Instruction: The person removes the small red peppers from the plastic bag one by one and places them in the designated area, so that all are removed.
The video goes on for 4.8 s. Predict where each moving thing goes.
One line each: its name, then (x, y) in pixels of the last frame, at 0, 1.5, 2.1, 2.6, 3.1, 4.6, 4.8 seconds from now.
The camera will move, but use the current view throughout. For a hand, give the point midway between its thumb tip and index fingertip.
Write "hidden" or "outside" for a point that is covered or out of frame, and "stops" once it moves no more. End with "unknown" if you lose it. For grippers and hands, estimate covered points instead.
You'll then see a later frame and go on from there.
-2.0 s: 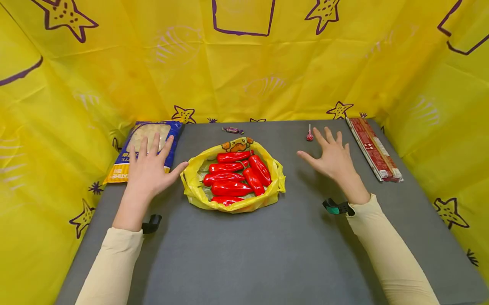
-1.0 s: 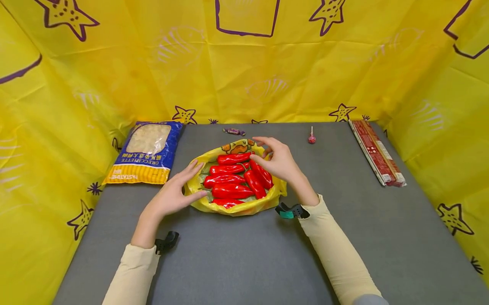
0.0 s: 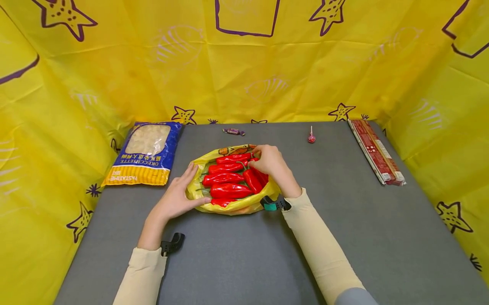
small red pepper: (260, 174) (259, 169) (247, 158) (240, 151) (265, 145) (278, 160) (279, 160)
right hand: (248, 158) (248, 158) (237, 146) (233, 135) (260, 129) (274, 146) (274, 147)

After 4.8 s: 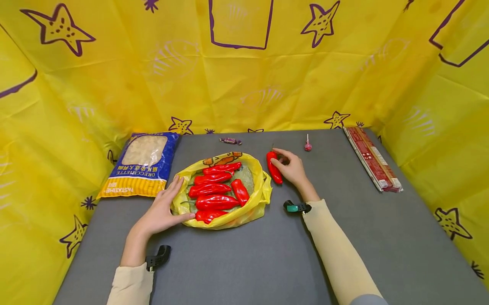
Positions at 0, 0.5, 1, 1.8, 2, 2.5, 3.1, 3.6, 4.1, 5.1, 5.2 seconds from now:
right hand: (270, 155) (271, 154) (271, 143) (219, 146) (215, 163) (225, 176) (230, 187) (232, 189) (232, 190) (227, 181) (228, 178)

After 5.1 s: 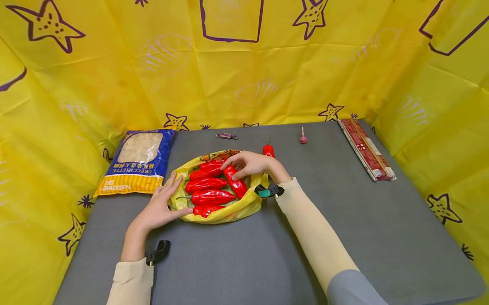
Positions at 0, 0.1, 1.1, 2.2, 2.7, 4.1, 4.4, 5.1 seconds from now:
small red pepper: (235, 182) (236, 180) (232, 164) (267, 155) (289, 163) (292, 159) stops
right hand: (224, 176) (224, 173) (223, 152) (262, 140) (287, 149) (290, 147) (290, 146) (292, 138)

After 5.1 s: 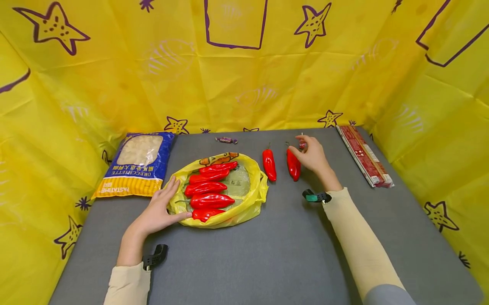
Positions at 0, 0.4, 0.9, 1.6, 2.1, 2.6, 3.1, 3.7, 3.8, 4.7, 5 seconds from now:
right hand: (291, 142) (269, 134) (230, 135) (201, 168) (202, 169) (201, 171) (200, 173) (201, 169) (202, 169) (207, 163) (211, 160)

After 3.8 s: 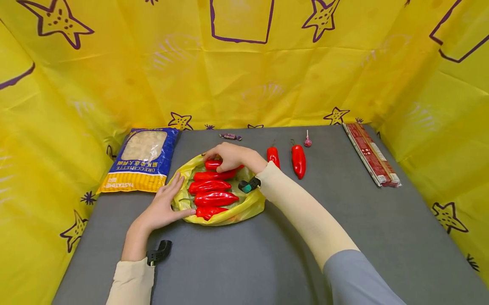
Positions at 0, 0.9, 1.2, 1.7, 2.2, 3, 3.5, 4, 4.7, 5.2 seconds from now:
small red pepper: (220, 166) (228, 163) (230, 164) (234, 166) (242, 166) (278, 160) (313, 161) (324, 162) stops
right hand: (206, 166) (211, 160) (215, 157) (220, 155) (230, 152) (273, 144) (310, 145) (323, 147) stops

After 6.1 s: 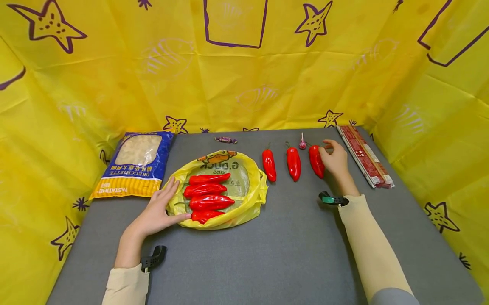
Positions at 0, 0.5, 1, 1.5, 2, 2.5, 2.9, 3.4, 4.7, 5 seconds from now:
small red pepper: (209, 179) (209, 179) (209, 179) (209, 179) (209, 179) (209, 179) (209, 179) (210, 179) (219, 175) (222, 175)
right hand: (321, 144) (295, 132) (242, 135) (212, 138) (190, 155) (181, 168) (186, 177) (191, 179) (199, 173) (203, 171)

